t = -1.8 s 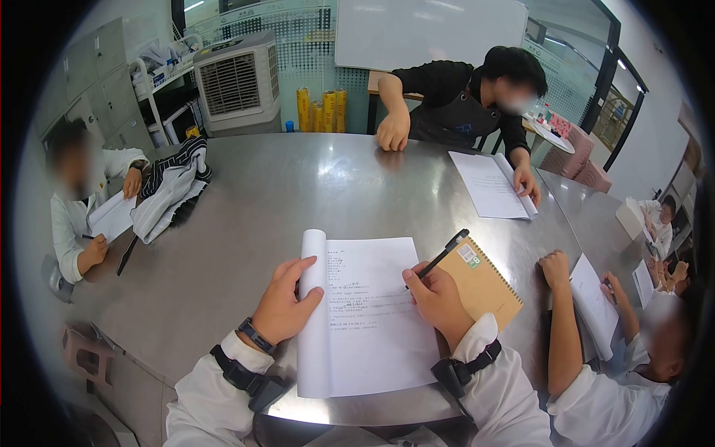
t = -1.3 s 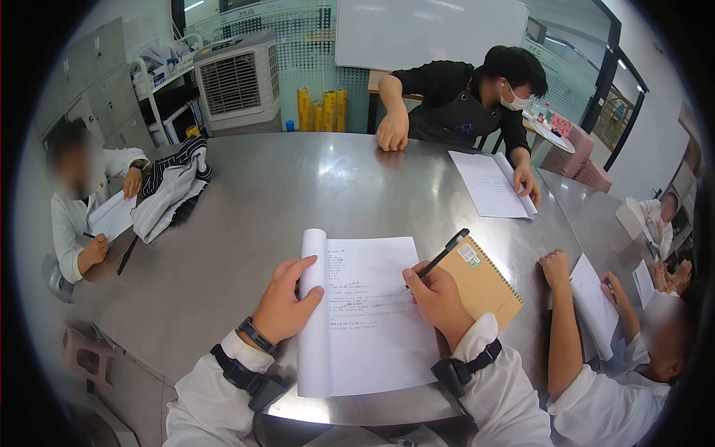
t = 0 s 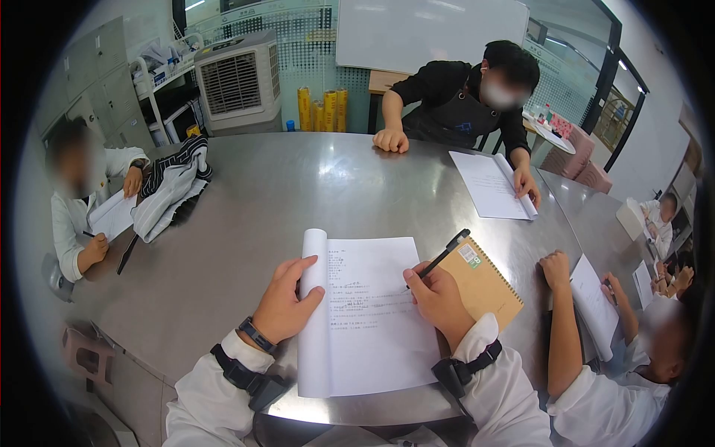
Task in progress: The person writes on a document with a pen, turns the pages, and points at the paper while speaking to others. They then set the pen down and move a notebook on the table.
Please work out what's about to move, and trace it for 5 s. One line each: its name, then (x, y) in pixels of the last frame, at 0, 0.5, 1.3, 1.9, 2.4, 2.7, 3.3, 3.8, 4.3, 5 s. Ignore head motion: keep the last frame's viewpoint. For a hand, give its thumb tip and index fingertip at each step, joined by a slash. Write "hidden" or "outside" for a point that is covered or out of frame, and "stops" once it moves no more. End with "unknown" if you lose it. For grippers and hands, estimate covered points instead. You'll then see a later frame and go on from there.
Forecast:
black pen: hidden hidden (439, 259) (439, 259) (431, 292) (429, 292) (430, 294) (433, 292) (442, 279) (430, 290)

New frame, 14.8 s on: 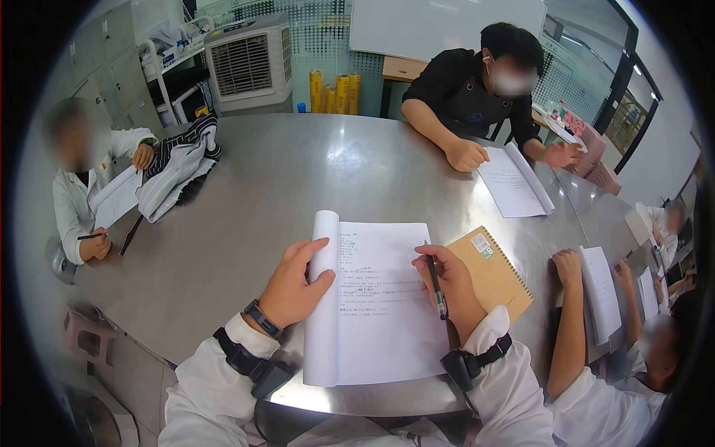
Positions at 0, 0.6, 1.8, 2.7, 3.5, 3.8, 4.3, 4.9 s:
black pen: (436, 284) (436, 283) (436, 283) (447, 270) (453, 259) (455, 257) (460, 245) (466, 260)
right hand: (417, 264)/(416, 253) (418, 263)/(417, 253) (418, 263)/(417, 254) (417, 260)/(414, 251) (417, 258)/(413, 255) (419, 257)/(415, 255) (418, 258)/(421, 268) (421, 258)/(421, 259)

